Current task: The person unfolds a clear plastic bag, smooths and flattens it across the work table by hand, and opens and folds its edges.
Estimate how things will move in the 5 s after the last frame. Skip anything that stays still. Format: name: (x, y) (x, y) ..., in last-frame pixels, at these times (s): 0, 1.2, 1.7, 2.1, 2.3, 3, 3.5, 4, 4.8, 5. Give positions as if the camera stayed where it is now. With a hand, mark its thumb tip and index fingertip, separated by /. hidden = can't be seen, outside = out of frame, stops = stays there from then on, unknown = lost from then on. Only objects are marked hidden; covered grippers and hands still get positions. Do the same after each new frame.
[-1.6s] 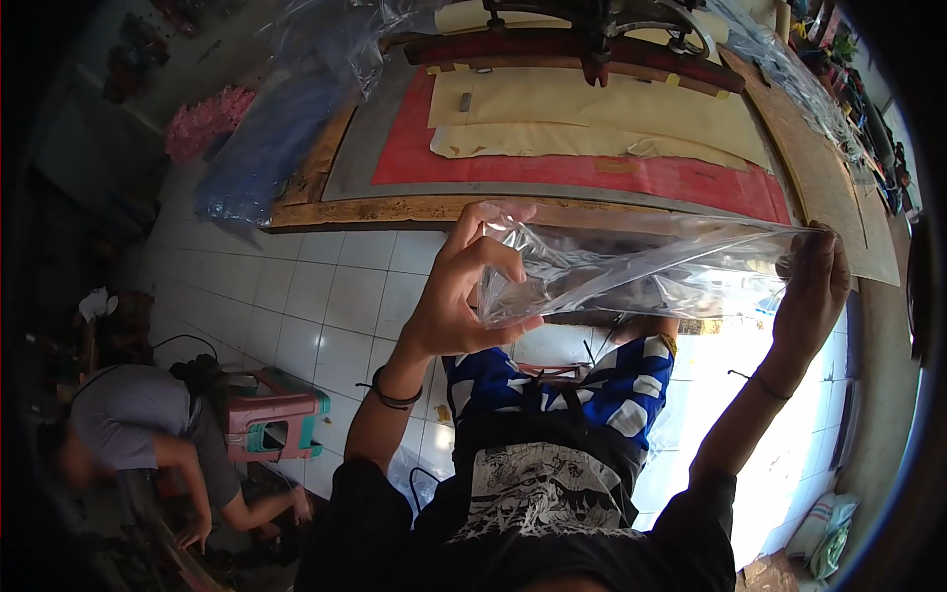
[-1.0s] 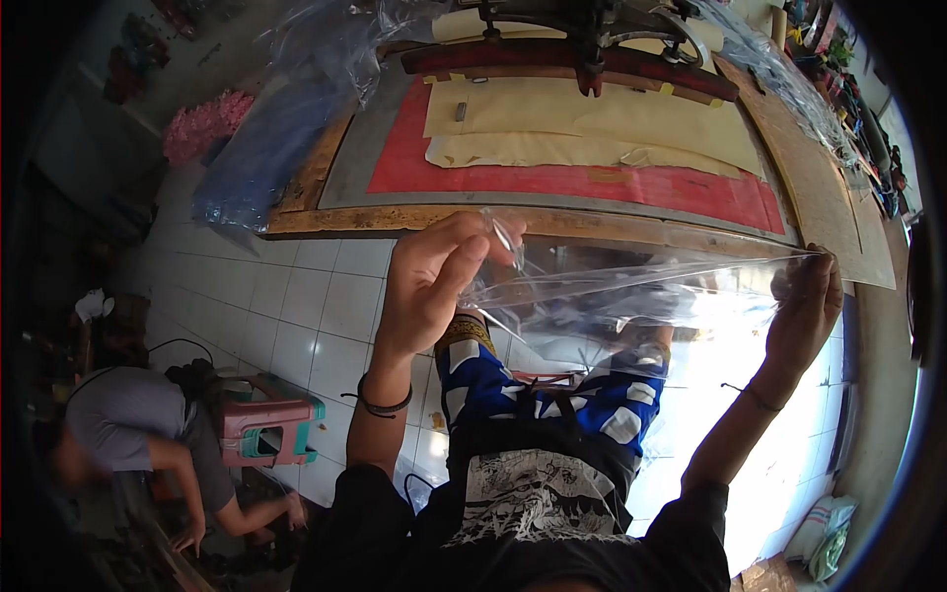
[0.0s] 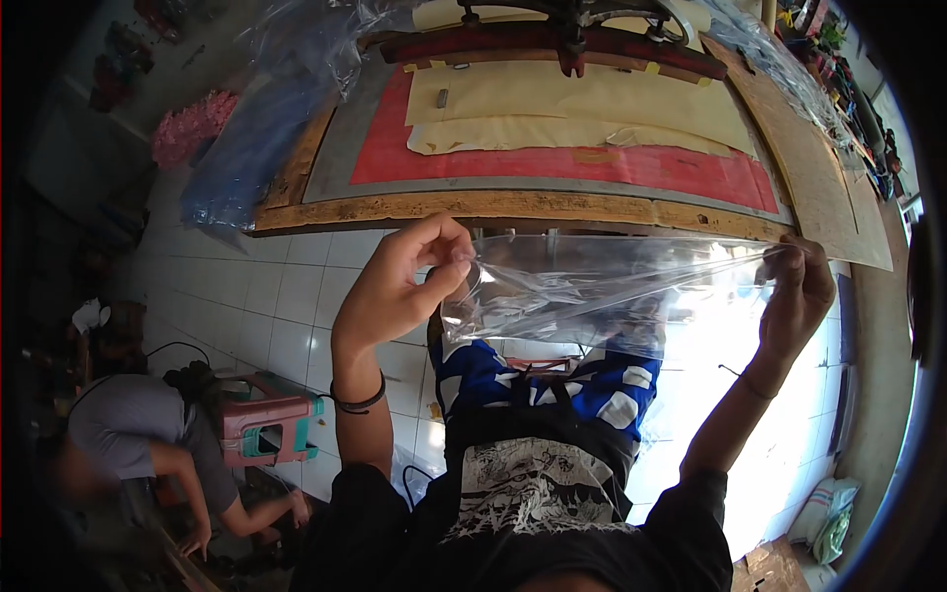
clear plastic bag: (607, 289) (604, 309) (573, 323) (543, 322) (538, 312) (564, 322) (546, 322) (526, 336) stops
left hand: (467, 267)/(477, 237) (549, 308)/(549, 298) (490, 314)/(495, 294) (466, 283)/(453, 245) (469, 283)/(456, 240) (505, 282)/(498, 273) (505, 323)/(510, 308) (495, 342)/(504, 333) (497, 321)/(500, 311) (497, 319)/(501, 308)
right hand: (791, 247)/(776, 237) (678, 237)/(677, 234) (626, 288)/(631, 280) (644, 286)/(641, 269) (637, 281)/(634, 266) (560, 283)/(555, 273) (556, 314)/(562, 298) (544, 346)/(534, 340) (541, 333)/(538, 321) (543, 329)/(536, 316)

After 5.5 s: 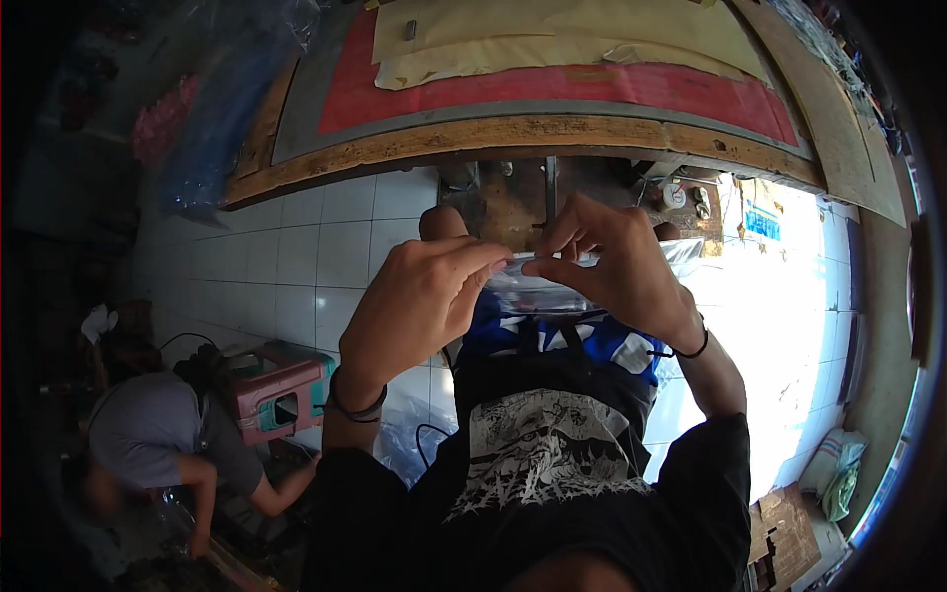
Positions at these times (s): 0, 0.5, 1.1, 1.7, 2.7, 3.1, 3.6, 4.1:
clear plastic bag: (545, 284) (546, 296) (563, 298) (551, 268) (546, 230) stops
left hand: (487, 265)/(502, 255) (491, 267)/(495, 265) (464, 263)/(453, 264) (421, 247)/(402, 256) (409, 232)/(395, 236) (403, 229)/(393, 234) (390, 228)/(386, 236) (390, 228)/(386, 240)
right hand: (541, 270)/(542, 258) (550, 286)/(563, 266) (640, 267)/(659, 256) (671, 238)/(684, 224) (667, 164)/(659, 175) (678, 161)/(671, 151) (663, 158)/(640, 138) (664, 155)/(647, 123)

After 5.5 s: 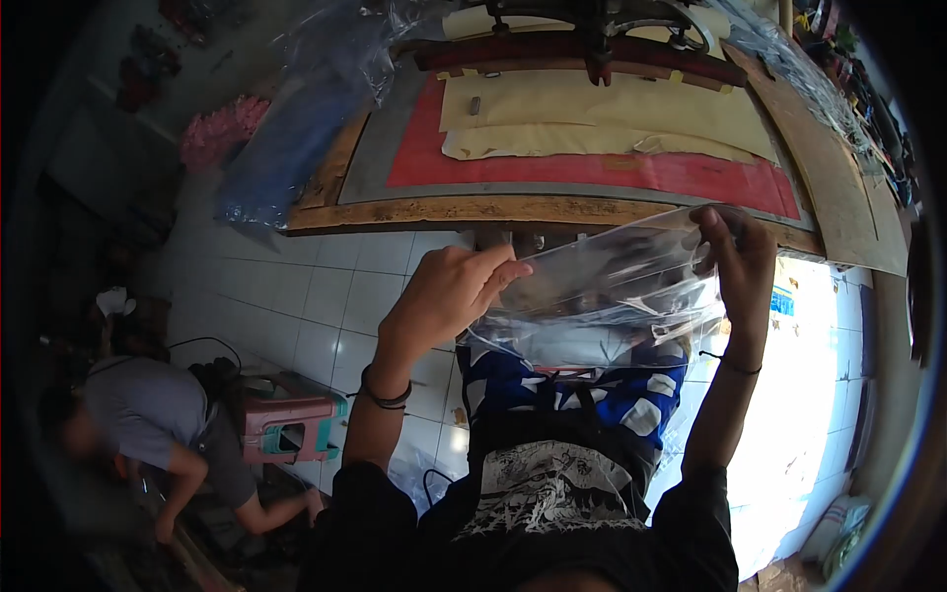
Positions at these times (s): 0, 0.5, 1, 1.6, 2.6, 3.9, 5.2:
clear plastic bag: (607, 293) (576, 307) (601, 300) (607, 273) (597, 257) (616, 247) (605, 271)
left hand: (519, 268)/(500, 272) (589, 257)/(566, 252) (578, 295)/(564, 288) (493, 264)/(491, 244) (504, 204)/(513, 203) (520, 217)/(470, 173) (487, 224)/(485, 230)
right hand: (702, 208)/(689, 212) (616, 219)/(613, 215) (638, 218)/(636, 214) (726, 176)/(717, 175) (734, 201)/(720, 204) (731, 198)/(723, 195) (732, 227)/(724, 228)

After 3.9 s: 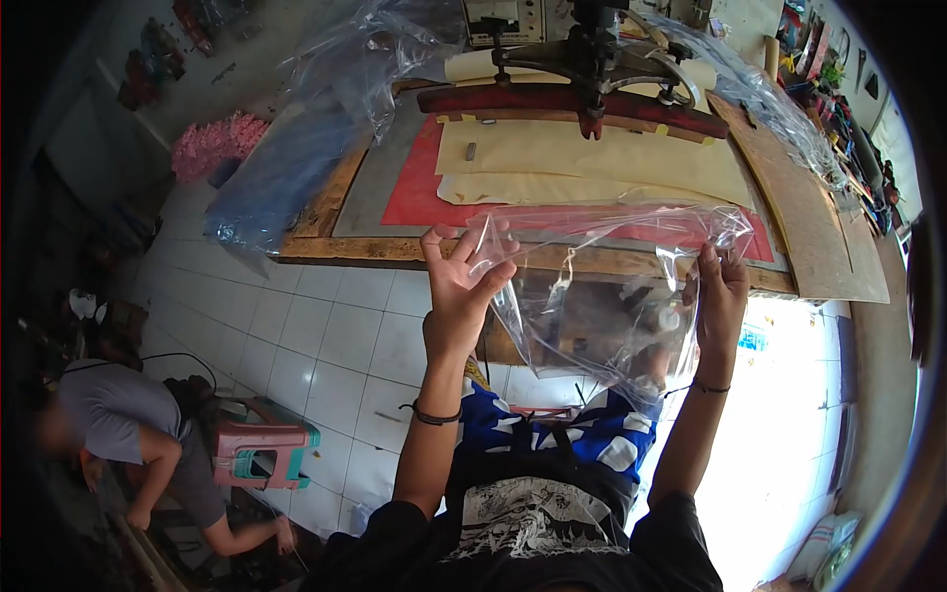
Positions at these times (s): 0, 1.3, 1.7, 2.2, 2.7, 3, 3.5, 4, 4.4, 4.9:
clear plastic bag: (599, 293) (588, 315) (589, 304) (554, 337) (553, 338) (543, 334) (542, 351) (545, 350) (570, 314) (561, 310)
left hand: (513, 263)/(468, 219) (480, 268)/(477, 273) (549, 256)/(540, 263) (511, 313)/(513, 312) (524, 320)/(512, 303) (532, 295)/(528, 290) (528, 304)/(528, 291) (557, 290)/(557, 272) (472, 295)/(462, 285) (464, 250)/(465, 250)
right hand: (707, 247)/(700, 243) (708, 272)/(699, 273) (603, 313)/(598, 269) (623, 307)/(640, 298) (567, 345)/(574, 333) (546, 336)/(554, 326) (548, 304)/(554, 293) (561, 291)/(573, 281) (695, 238)/(687, 242) (671, 249)/(664, 245)

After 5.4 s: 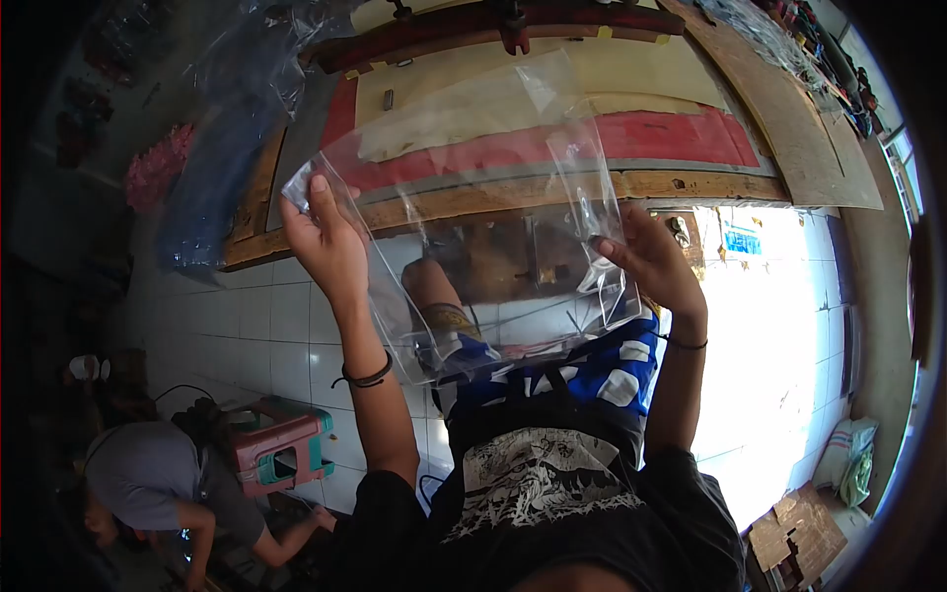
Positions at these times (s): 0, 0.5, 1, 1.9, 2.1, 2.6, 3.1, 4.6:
clear plastic bag: (476, 222) (497, 202) (485, 246) (490, 258) (496, 248) (512, 183) (548, 127) (588, 130)
left hand: (317, 178)/(327, 177) (362, 124)/(341, 88) (537, 160)/(551, 121) (542, 154)/(549, 112) (540, 143)/(542, 104) (487, 288)/(487, 239) (562, 198)/(569, 185) (567, 165)/(575, 150)
right hand: (600, 240)/(601, 230) (596, 196)/(590, 183) (592, 260)/(599, 241) (593, 303)/(590, 301) (609, 289)/(608, 279) (662, 142)/(660, 122) (672, 166)/(682, 147) (666, 184)/(675, 152)

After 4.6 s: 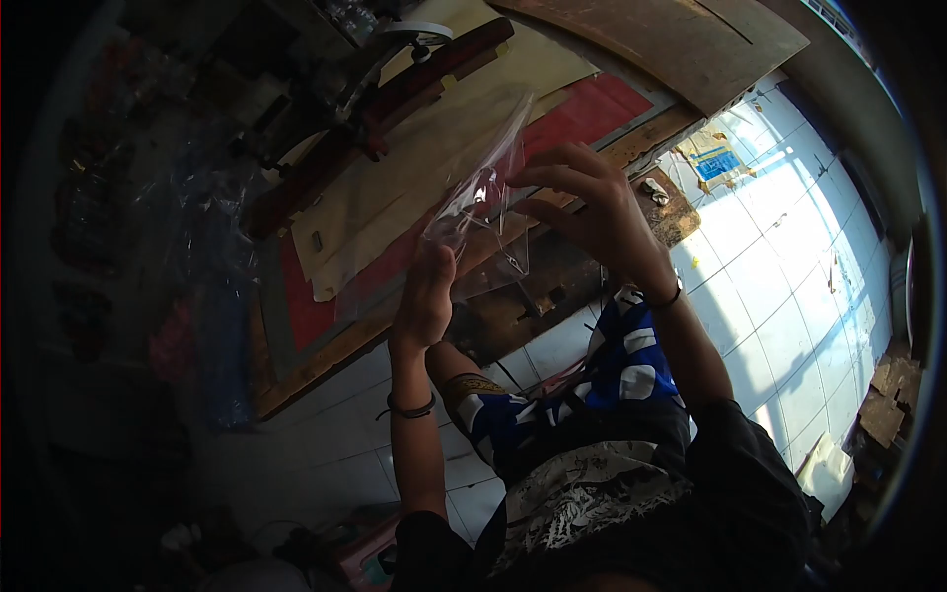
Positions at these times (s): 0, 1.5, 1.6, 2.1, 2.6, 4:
clear plastic bag: (441, 207) (443, 195) (441, 192) (409, 216) (402, 226) (409, 235)
left hand: (441, 246)/(459, 217) (405, 246)/(452, 233) (397, 245)/(449, 236) (395, 249)/(448, 228) (402, 250)/(450, 222) (425, 251)/(457, 217)
right hand: (528, 212)/(515, 181) (570, 112)/(560, 83) (563, 111)/(551, 83) (503, 179)/(460, 147) (488, 184)/(461, 166) (506, 196)/(495, 191)

